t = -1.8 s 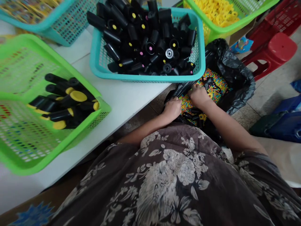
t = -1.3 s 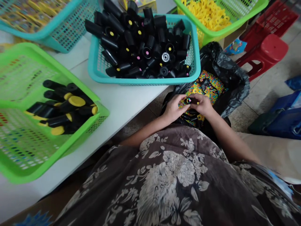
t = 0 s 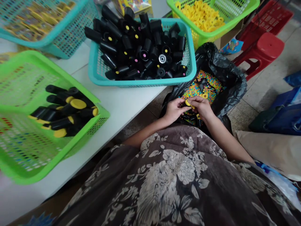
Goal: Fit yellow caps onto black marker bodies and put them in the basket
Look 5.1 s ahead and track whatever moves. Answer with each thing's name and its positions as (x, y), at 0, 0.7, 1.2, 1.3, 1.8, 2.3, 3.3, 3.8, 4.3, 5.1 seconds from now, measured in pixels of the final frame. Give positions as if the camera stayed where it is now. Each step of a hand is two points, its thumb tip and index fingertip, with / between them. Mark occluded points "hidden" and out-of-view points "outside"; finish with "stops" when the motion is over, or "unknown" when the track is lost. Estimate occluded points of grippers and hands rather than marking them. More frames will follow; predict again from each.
black marker body: (183, 104) (183, 103) (187, 109) (188, 110) (188, 108) (188, 109) (182, 105) (186, 109) (138, 103) (70, 129)
yellow cap: (189, 103) (189, 103) (190, 104) (191, 104) (190, 102) (190, 103) (185, 99) (188, 103) (142, 96) (66, 122)
left hand: (193, 108)/(187, 105) (192, 107)/(186, 103) (189, 100)/(187, 103) (190, 100)/(187, 103) (190, 95)/(188, 101) (190, 95)/(188, 102) (186, 93)/(182, 102) (190, 97)/(184, 104) (137, 91)/(137, 96) (171, 111)/(170, 114)
right hand: (186, 101)/(188, 102) (187, 102)/(189, 102) (189, 100)/(190, 102) (189, 100)/(191, 102) (191, 96)/(191, 102) (190, 93)/(190, 103) (193, 99)/(186, 106) (186, 102)/(188, 105) (183, 109)/(187, 108) (183, 104)/(181, 104)

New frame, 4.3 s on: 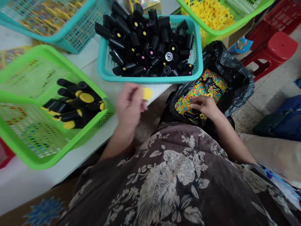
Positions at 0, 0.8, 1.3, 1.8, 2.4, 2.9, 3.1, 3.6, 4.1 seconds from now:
black marker body: (142, 100) (77, 122) stops
yellow cap: (147, 94) (74, 115) stops
black marker body: hidden hidden (188, 103) (188, 105) (185, 107) (186, 108) (185, 107) (189, 110) (186, 106)
yellow cap: hidden hidden hidden hidden (208, 97) (192, 108) (191, 107) (193, 106) (188, 101)
left hand: (142, 88)/(142, 93) (174, 109)/(173, 112) (184, 105)/(185, 102) (192, 110)/(191, 104) (191, 112)/(185, 106) (194, 112)/(189, 108) (194, 111)/(188, 107) (194, 100)/(187, 106) (189, 95)/(184, 104)
right hand: (187, 108)/(190, 108) (187, 104)/(184, 103) (185, 108)/(187, 104) (187, 110)/(189, 107) (206, 96)/(209, 95) (188, 105)/(192, 106) (188, 104)/(191, 106) (191, 100)/(194, 104) (192, 106)/(190, 102)

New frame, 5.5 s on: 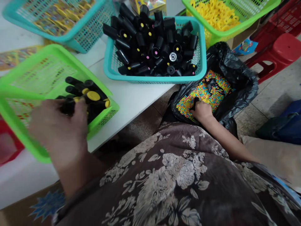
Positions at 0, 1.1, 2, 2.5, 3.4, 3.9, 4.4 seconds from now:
black marker body: (68, 108) (81, 108) stops
black marker body: (195, 104) (191, 106) (188, 107) (187, 107) (188, 105) (187, 104) (192, 108)
yellow cap: hidden hidden (207, 99) (193, 105) (192, 102) (192, 102) (194, 105)
left hand: (92, 106)/(78, 97) (183, 108)/(189, 102) (192, 112)/(191, 107) (194, 110)/(190, 109) (195, 108)/(189, 109) (194, 107)/(191, 103) (195, 101)/(190, 106)
right hand: (190, 111)/(194, 107) (187, 110)/(189, 105) (202, 100)/(203, 102) (190, 103)/(191, 106) (194, 101)/(193, 103) (193, 101)/(194, 103) (194, 102)/(196, 103)

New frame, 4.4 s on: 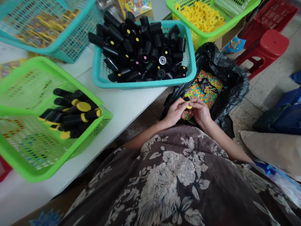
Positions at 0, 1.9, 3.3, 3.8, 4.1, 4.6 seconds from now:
black marker body: (187, 109) hidden (60, 126) stops
yellow cap: (189, 105) hidden (56, 120) stops
black marker body: hidden (194, 118) (188, 106) (181, 106) (183, 107) (185, 107)
left hand: (189, 102)/(185, 107) (97, 115)/(79, 94) (185, 113)/(188, 107) (184, 110)/(184, 105) (187, 110)/(186, 107) (192, 111)/(187, 109)
right hand: (188, 103)/(191, 104) (196, 120)/(195, 116) (185, 111)/(186, 105) (195, 108)/(196, 106) (197, 106)/(195, 105) (193, 101)/(196, 102)

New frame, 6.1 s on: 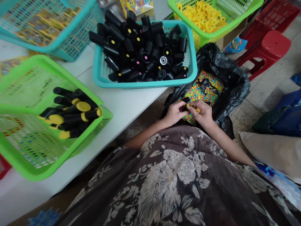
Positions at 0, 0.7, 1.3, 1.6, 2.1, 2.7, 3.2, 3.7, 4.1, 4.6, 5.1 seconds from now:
black marker body: (183, 108) (185, 105) (187, 104) (190, 106) (197, 102) (192, 102) (192, 104) (192, 105) (194, 105) (191, 108) (187, 110)
yellow cap: (189, 106) (191, 104) (193, 104) (194, 103) (200, 97) (196, 99) (198, 99) (195, 98) (197, 100) (193, 103) (190, 107)
left hand: (190, 111)/(186, 110) (193, 107)/(188, 106) (197, 107)/(190, 106) (199, 99)/(191, 105) (201, 92)/(192, 102) (198, 103)/(195, 101) (198, 99)/(193, 104) (194, 95)/(190, 103) (195, 98)/(187, 105) (194, 100)/(189, 105) (192, 103)/(187, 109)
right hand: (187, 107)/(187, 108) (189, 105)/(190, 104) (193, 101)/(195, 104) (194, 99)/(197, 103) (201, 90)/(201, 97) (196, 94)/(197, 101) (195, 96)/(197, 103) (194, 97)/(196, 102) (194, 101)/(193, 102) (196, 103)/(194, 102) (189, 106)/(191, 104)

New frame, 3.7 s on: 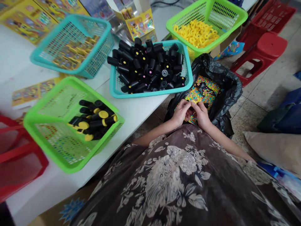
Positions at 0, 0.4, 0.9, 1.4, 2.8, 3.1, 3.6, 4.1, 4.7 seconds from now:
black marker body: (191, 109) (192, 109) (190, 111) (187, 113) (107, 120) (89, 130) (95, 132) stops
yellow cap: (193, 102) (195, 104) (191, 107) (189, 110) (109, 113) (87, 125) (96, 126) stops
black marker body: hidden hidden hidden hidden (204, 105) (192, 110) (194, 110) (190, 110) (186, 110)
left hand: (192, 100)/(189, 106) (192, 103)/(186, 108) (192, 104)/(188, 109) (190, 107)/(186, 112) (120, 113)/(108, 109) (98, 122)/(85, 121) (154, 115)/(152, 114) (180, 113)/(183, 112) (184, 114)/(188, 107)
right hand: (192, 102)/(194, 106) (191, 105)/(191, 106) (193, 106)/(192, 106) (187, 110)/(189, 107) (204, 108)/(204, 104) (193, 112)/(191, 108) (194, 113)/(193, 108) (186, 113)/(187, 110) (186, 113)/(185, 109)

